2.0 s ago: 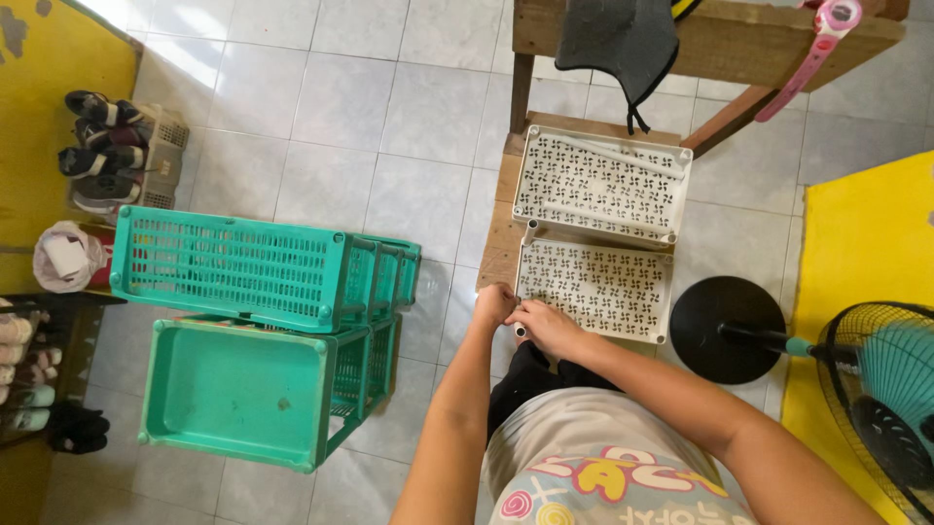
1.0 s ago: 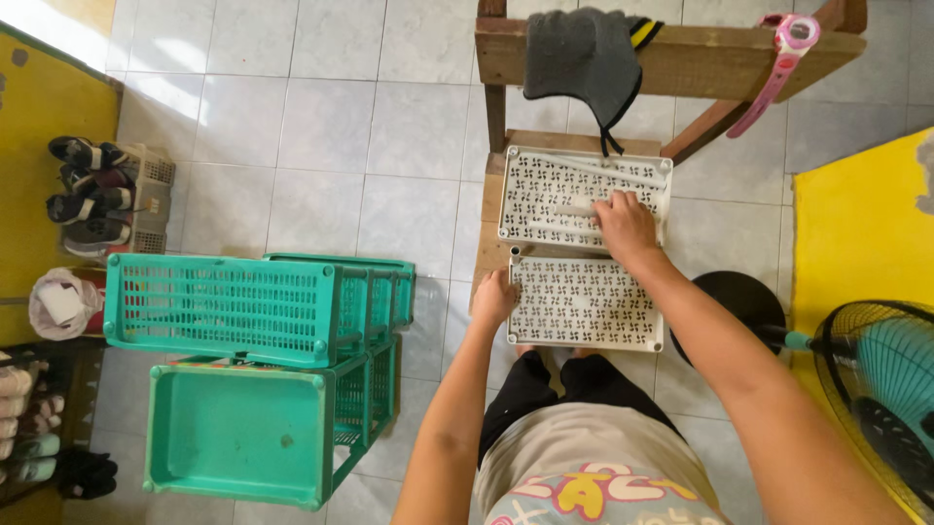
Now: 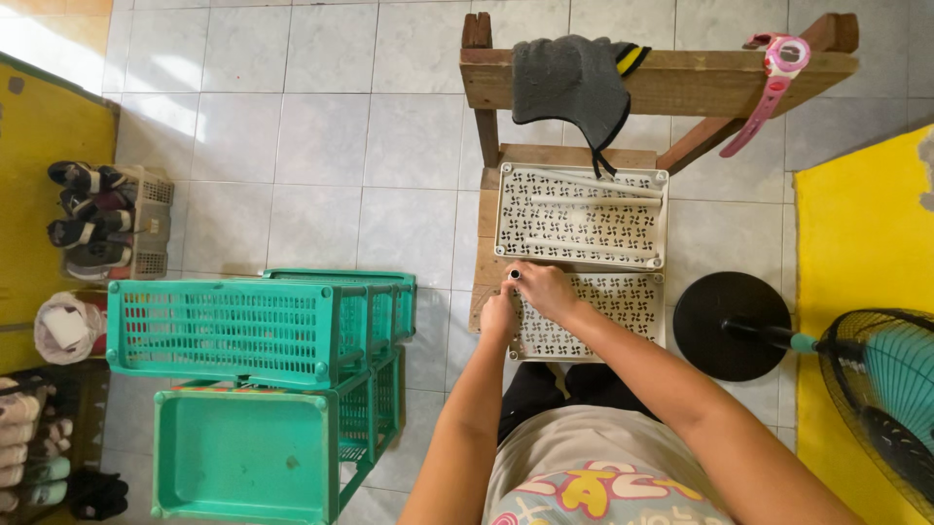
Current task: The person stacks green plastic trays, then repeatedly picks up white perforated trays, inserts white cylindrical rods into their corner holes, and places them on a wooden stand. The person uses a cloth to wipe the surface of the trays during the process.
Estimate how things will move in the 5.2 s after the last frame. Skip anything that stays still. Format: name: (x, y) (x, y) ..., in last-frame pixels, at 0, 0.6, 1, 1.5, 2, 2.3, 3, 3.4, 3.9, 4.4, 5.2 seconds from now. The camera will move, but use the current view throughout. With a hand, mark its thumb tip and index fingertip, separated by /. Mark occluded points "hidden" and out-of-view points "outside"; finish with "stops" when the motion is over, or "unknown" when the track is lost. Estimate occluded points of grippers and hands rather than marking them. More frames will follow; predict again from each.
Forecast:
white perforated tray: (590, 315) (581, 321) (594, 378) (594, 378) (594, 378) (594, 378) (589, 303) (615, 326) (711, 311) (729, 313) (654, 293)
dark gray cloth with yellow stripe: (574, 85) (574, 85) (574, 85) (547, 120) (568, 205) (581, 254) (651, 296) (697, 281) (674, 257) (613, 264) (652, 240)
white cylindrical rod: (515, 276) (569, 214) hidden hidden hidden hidden hidden hidden hidden hidden hidden
left hand: (508, 308)/(507, 288) (518, 305)/(504, 291) (528, 229)/(521, 214) (511, 121)/(495, 114) (516, 211)/(520, 219) (536, 251)/(530, 256) (512, 305)/(504, 294) (524, 314)/(524, 309) (553, 281)/(561, 278) (545, 276)/(559, 282) (505, 270)/(509, 260)
right hand: (504, 285)/(511, 272) (569, 229)/(572, 212) (589, 198)/(592, 190) (600, 116)/(589, 116) (610, 217)/(595, 195) (621, 250)/(639, 220) (653, 295)/(671, 282) (705, 297)/(726, 280) (625, 278)/(639, 238) (569, 284)/(565, 253) (631, 260)/(629, 234)

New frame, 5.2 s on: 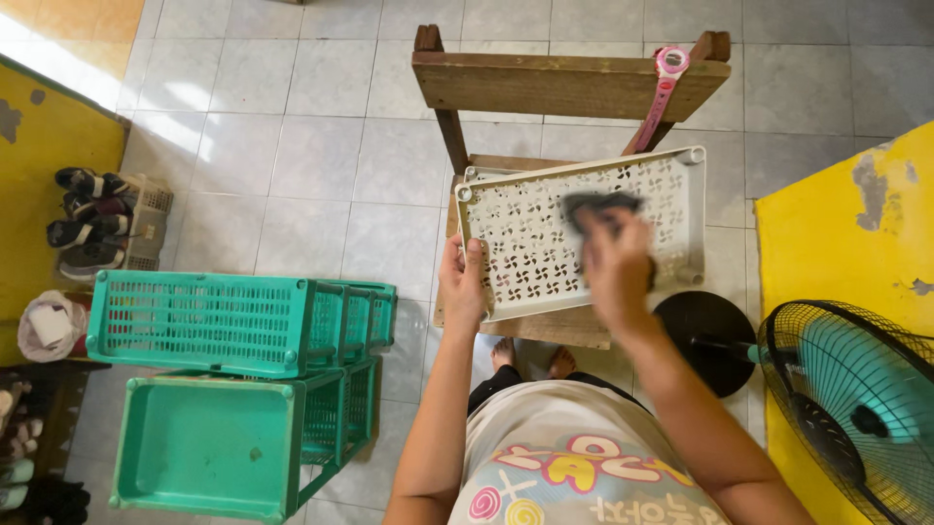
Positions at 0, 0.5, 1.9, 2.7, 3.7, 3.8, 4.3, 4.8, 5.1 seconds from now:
white perforated tray: (581, 233) (595, 224) (614, 245) (548, 228) (517, 196) (510, 198) (508, 212) (533, 224) (547, 233)
dark gray cloth with yellow stripe: (600, 213) (633, 179) (535, 230) (570, 275) (544, 296) (551, 292) (543, 307) (575, 274) (588, 250)
left hand: (473, 245)/(479, 239) (475, 237)/(483, 232) (494, 243)/(497, 239) (446, 233)/(447, 226) (471, 251)/(471, 234) (465, 251)/(470, 238) (466, 253)/(468, 254) (482, 253)/(478, 245) (492, 260)/(486, 252)
right hand: (587, 239)/(584, 213) (618, 209)/(617, 184) (542, 262)/(528, 240) (553, 315)/(542, 284) (540, 329)/(549, 302) (545, 323)/(555, 298) (536, 323)/(557, 309) (569, 292)/(575, 276) (592, 248)/(598, 239)

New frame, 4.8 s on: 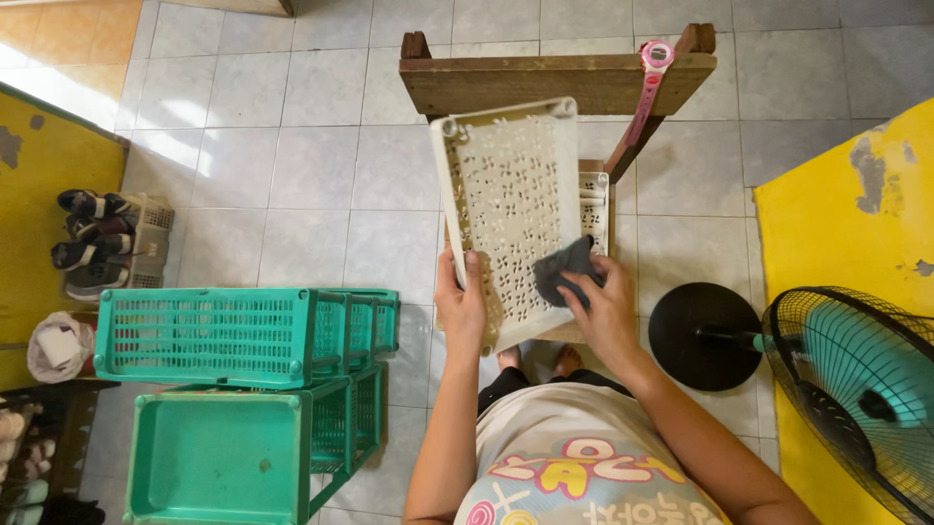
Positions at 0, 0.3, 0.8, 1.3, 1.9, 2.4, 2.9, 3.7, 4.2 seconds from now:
white perforated tray: (511, 219) (523, 227) (524, 244) (492, 242) (493, 246) (510, 246) (511, 257) (474, 245) (487, 264)
dark gray cloth with yellow stripe: (566, 271) (578, 247) (574, 217) (562, 260) (563, 284) (548, 194) (579, 209) (539, 277) (480, 308)
left hand: (472, 254)/(468, 247) (482, 260)/(477, 253) (478, 269)/(475, 262) (443, 270)/(455, 269) (445, 272)/(454, 261) (471, 264)/(474, 255) (457, 264)/(451, 240) (489, 268)/(495, 258) (460, 310)/(481, 304)
right hand: (561, 289)/(566, 274) (583, 245)/(587, 236) (558, 232)/(590, 205) (567, 262)/(579, 243) (566, 277)/(557, 266) (554, 186)/(551, 170) (591, 192)/(578, 183) (541, 290)/(525, 261) (479, 338)/(471, 285)

